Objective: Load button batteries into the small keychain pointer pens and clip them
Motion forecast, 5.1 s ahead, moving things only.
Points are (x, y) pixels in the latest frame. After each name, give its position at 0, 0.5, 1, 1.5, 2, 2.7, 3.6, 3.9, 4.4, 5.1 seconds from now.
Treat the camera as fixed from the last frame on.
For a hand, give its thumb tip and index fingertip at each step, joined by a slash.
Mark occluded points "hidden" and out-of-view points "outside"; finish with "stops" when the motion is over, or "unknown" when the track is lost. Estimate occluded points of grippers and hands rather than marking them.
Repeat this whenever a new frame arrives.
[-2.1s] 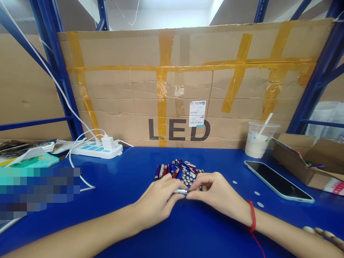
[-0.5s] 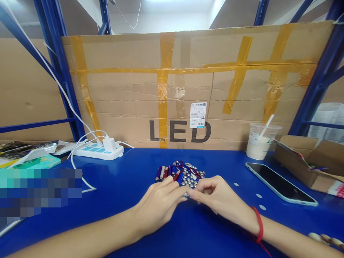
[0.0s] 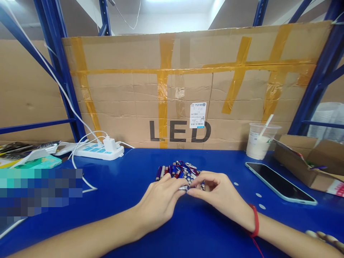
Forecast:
silver pointer pen: (183, 188) (184, 190) (184, 194) (184, 192) (181, 188) (180, 190) (180, 191) (179, 191) (176, 182) (164, 170)
left hand: (182, 189)/(187, 188) (183, 190)/(187, 192) (184, 194)/(189, 195) (183, 193)/(188, 192) (181, 188)/(186, 188) (181, 190)/(187, 187) (186, 191)/(185, 192) (185, 190)/(184, 195) (181, 183)/(183, 182) (164, 169)/(168, 171)
right hand: (186, 191)/(191, 190) (186, 189)/(189, 192) (186, 195)/(191, 201) (185, 191)/(191, 203) (186, 190)/(188, 186) (187, 192)/(189, 190) (187, 189)/(190, 190) (185, 190)/(190, 191) (182, 179)/(186, 180) (162, 164)/(173, 177)

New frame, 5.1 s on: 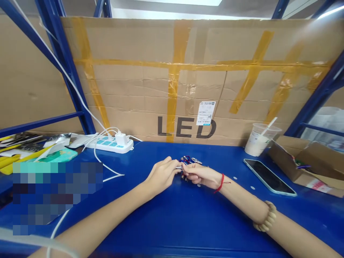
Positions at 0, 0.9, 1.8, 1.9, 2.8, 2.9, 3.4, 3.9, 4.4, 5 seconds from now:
silver pointer pen: (178, 168) (168, 159) (168, 158) (167, 156) (164, 154) (165, 154) (167, 155) (167, 156) (164, 155) (164, 156)
pen end cap with keychain clip: hidden hidden (194, 159) (195, 158) (192, 159) (191, 157) (196, 160) (189, 156) (177, 162) (175, 163)
left hand: (179, 168)/(181, 168) (172, 159)/(172, 159) (172, 156)/(170, 162) (170, 155)/(169, 160) (167, 154)/(168, 158) (168, 154)/(170, 159) (169, 154)/(168, 163) (171, 158)/(171, 163) (173, 157)/(167, 161) (171, 157)/(166, 161)
right hand: (180, 165)/(187, 174) (190, 151)/(191, 154) (193, 159)/(195, 162) (193, 158)/(195, 162) (191, 156)/(192, 158) (190, 155)/(191, 158) (194, 157)/(196, 161) (189, 155)/(188, 156) (175, 165)/(173, 160) (174, 165)/(171, 162)

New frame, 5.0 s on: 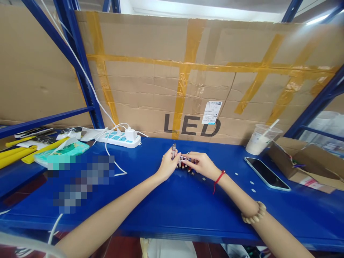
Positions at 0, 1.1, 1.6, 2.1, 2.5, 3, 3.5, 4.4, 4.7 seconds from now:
silver pointer pen: (174, 151) (181, 156) (180, 154) (181, 159) (181, 160) (181, 160) (180, 158) (224, 152) (222, 150)
pen end cap with keychain clip: (184, 158) (188, 151) (187, 152) (189, 154) (189, 155) (189, 156) hidden hidden hidden
left hand: (181, 153)/(176, 156) (184, 156)/(185, 161) (183, 154)/(183, 161) (187, 158)/(186, 162) (188, 160)/(184, 159) (189, 158)/(186, 164) (184, 153)/(181, 156) (178, 150)/(177, 152) (178, 152)/(177, 153)
right hand: (183, 160)/(180, 157) (191, 153)/(187, 153) (190, 155)/(185, 153) (188, 154)/(183, 148) (186, 156)/(192, 165) (187, 153)/(187, 156) (183, 159)/(181, 164) (227, 153)/(231, 153) (224, 153)/(227, 150)

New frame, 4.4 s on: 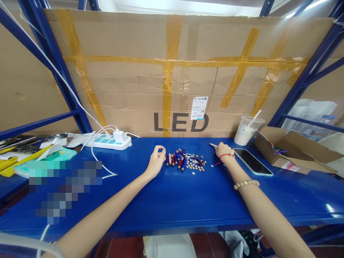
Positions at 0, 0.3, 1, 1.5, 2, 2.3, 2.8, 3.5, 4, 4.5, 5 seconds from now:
silver pointer pen: (170, 159) (170, 159) (170, 159) (169, 160) (169, 162) (173, 152) (161, 149) (169, 158) stops
left hand: (166, 148)/(166, 150) (166, 150)/(166, 151) (166, 156)/(167, 151) (166, 157)/(170, 151) (169, 158)/(171, 154) (165, 149)/(166, 145) (167, 148)/(170, 148) (172, 157)/(173, 155) (171, 157)/(171, 156) stops
right hand: (216, 147)/(219, 147) (213, 147)/(216, 144) (171, 170)/(169, 152) (172, 171)/(168, 151) (170, 169)/(167, 151) (172, 161)/(173, 141) (183, 150)/(184, 149) (185, 167)/(187, 165) (184, 165)/(186, 166) stops

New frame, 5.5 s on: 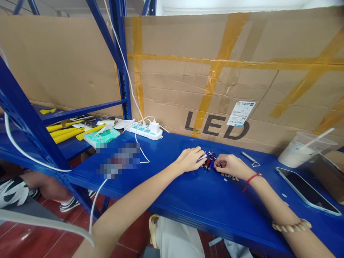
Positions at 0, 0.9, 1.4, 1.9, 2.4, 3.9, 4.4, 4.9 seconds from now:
right hand: (216, 166)/(216, 168) (215, 156)/(208, 155) (213, 156)/(207, 155) (209, 158)/(208, 159) (217, 154)/(219, 156) (218, 166)/(215, 166) (217, 163)/(215, 163) (214, 154)/(207, 154)

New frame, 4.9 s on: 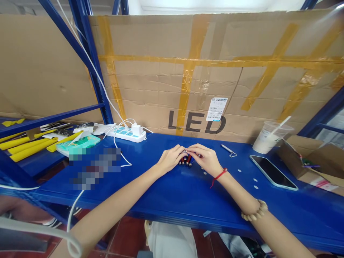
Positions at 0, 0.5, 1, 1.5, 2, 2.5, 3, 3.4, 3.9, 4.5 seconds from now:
left hand: (186, 153)/(186, 153) (185, 152)/(185, 153) (181, 147)/(182, 148) (182, 149)/(183, 150) (183, 150)/(184, 150) (183, 151)/(184, 151) stops
right hand: (190, 151)/(185, 151) (189, 151)/(185, 151) (201, 142)/(200, 144) (198, 160)/(200, 162) (198, 164)/(200, 165) (198, 164)/(200, 165) (196, 165)/(200, 165) (197, 164)/(198, 165) (200, 163)/(197, 164) (202, 163)/(197, 162)

